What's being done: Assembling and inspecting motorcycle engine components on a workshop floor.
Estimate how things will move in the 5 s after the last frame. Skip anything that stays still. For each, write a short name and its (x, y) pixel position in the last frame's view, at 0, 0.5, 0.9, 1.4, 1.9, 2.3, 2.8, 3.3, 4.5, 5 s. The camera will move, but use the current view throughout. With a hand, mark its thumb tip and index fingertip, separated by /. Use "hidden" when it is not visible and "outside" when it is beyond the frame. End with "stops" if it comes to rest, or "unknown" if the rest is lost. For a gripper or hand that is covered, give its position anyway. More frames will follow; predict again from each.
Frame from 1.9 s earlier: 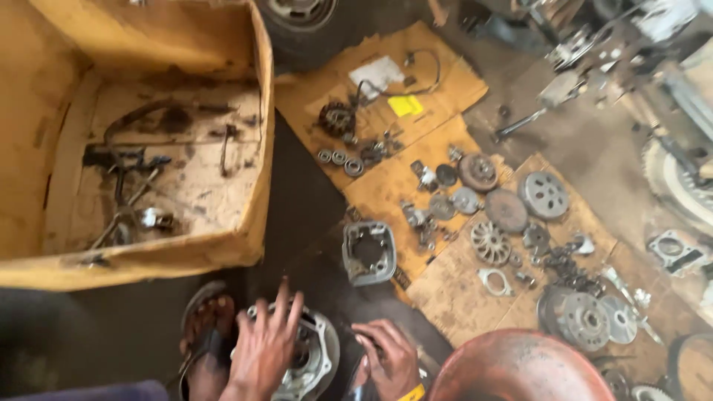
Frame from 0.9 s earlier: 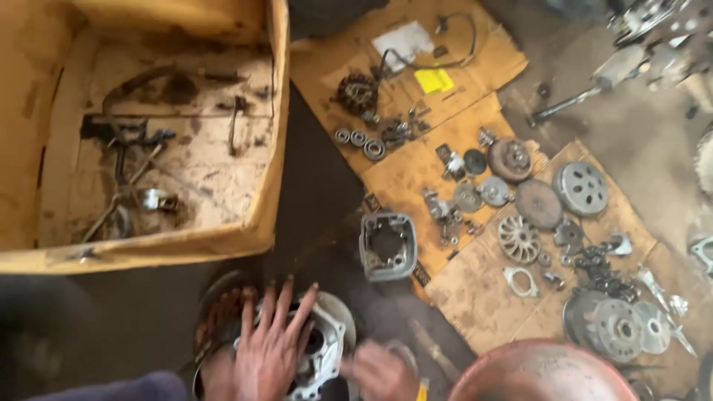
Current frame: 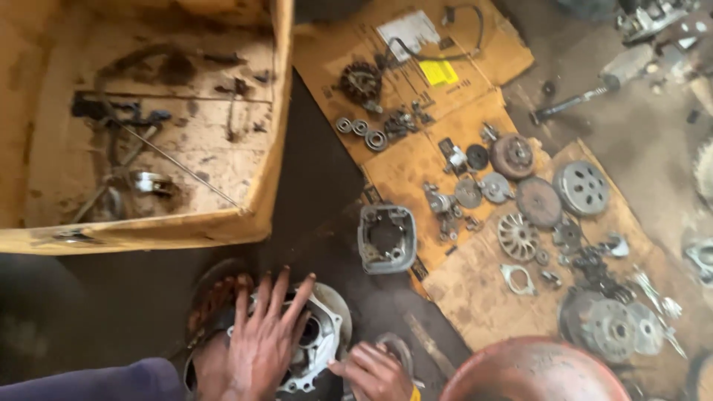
silver engine gearbox casing: (299, 339) (303, 326) (297, 328) (299, 334) (296, 325) (297, 319) (305, 328) (319, 346) (351, 350) (349, 346)
thin metal scraper blade: hidden (435, 382) (421, 386) (426, 370) (421, 367) (422, 363) (427, 373) (473, 377) (405, 381) (399, 368)
left hand: (307, 311)/(308, 269) (288, 302)/(257, 279) (330, 308)/(332, 268) (321, 299)/(312, 265) (319, 294)/(310, 261) (320, 296)/(311, 263) (315, 297)/(299, 273) (297, 312)/(281, 307) (308, 317)/(300, 314) (305, 318)/(299, 315)
right hand: (352, 372)/(335, 359) (369, 343)/(364, 328) (356, 359)/(346, 348) (363, 343)/(359, 333) (364, 354)/(356, 337) (366, 353)/(357, 341) (367, 361)/(357, 349) (401, 362)/(393, 344) (342, 329)/(343, 322) (332, 328)/(335, 322)

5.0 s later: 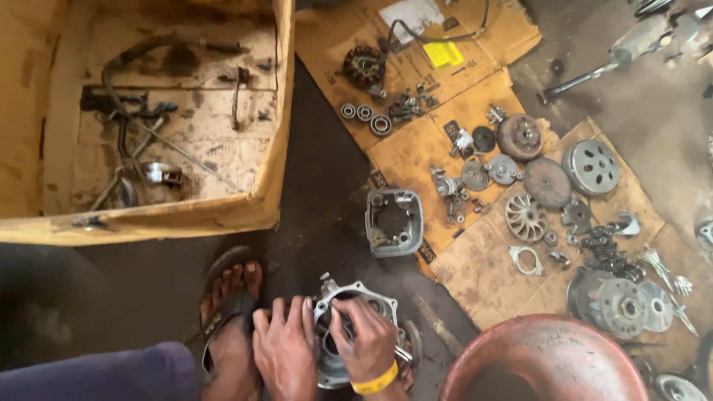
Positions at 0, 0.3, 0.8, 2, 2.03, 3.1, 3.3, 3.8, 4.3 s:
thin metal scraper blade: (402, 354) (405, 359) (402, 363) hidden hidden (392, 343) (386, 316) (374, 318) (390, 345)
left hand: (308, 306)/(302, 303) (308, 307)/(302, 305) (308, 308)/(301, 306) (282, 324)/(274, 307) (283, 326)/(275, 307) (281, 333)/(280, 311) stops
right hand: (336, 316)/(338, 310) (334, 317)/(337, 310) (331, 323)/(336, 318) (319, 343)/(315, 333) (318, 347)/(313, 336) (323, 363)/(314, 358) (322, 364)/(304, 354) (329, 369)/(308, 355) (321, 378)/(318, 369)

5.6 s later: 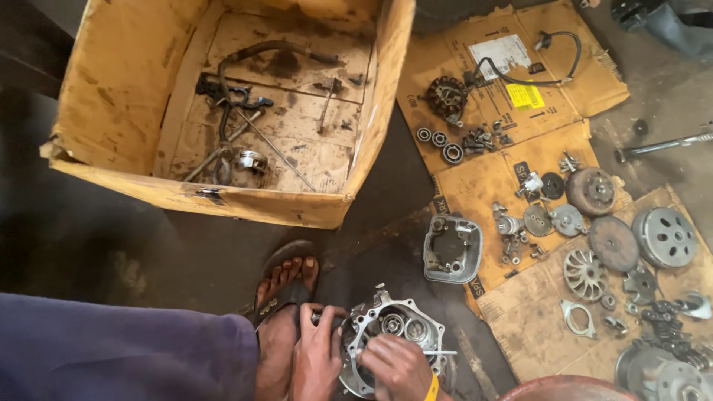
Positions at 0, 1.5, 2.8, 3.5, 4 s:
thin metal scraper blade: (438, 352) (437, 350) hidden (466, 400) (443, 397)
right hand: (375, 371)/(365, 355) (379, 368)/(365, 354) (378, 358)/(368, 345) (391, 360)/(384, 352) (381, 334)/(383, 326)

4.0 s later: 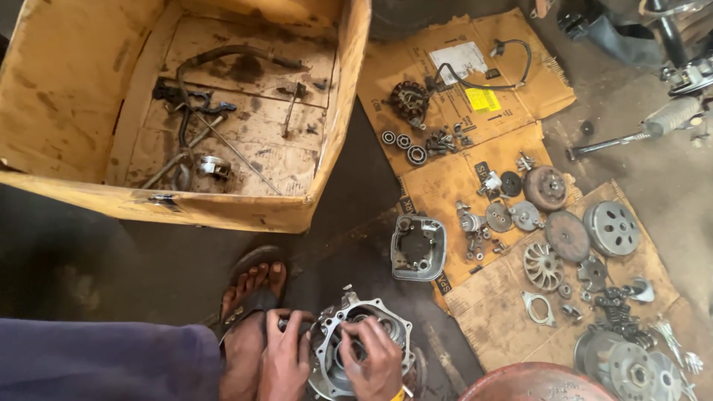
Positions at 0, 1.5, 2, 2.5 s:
silver engine gearbox casing: (361, 348) (360, 346) (360, 362) (362, 370)
left hand: (305, 336)/(307, 317) (306, 337)/(308, 319) (310, 351)/(308, 324) outside/(412, 346)
right hand: (346, 335)/(347, 326) (346, 375)/(343, 368) unknown

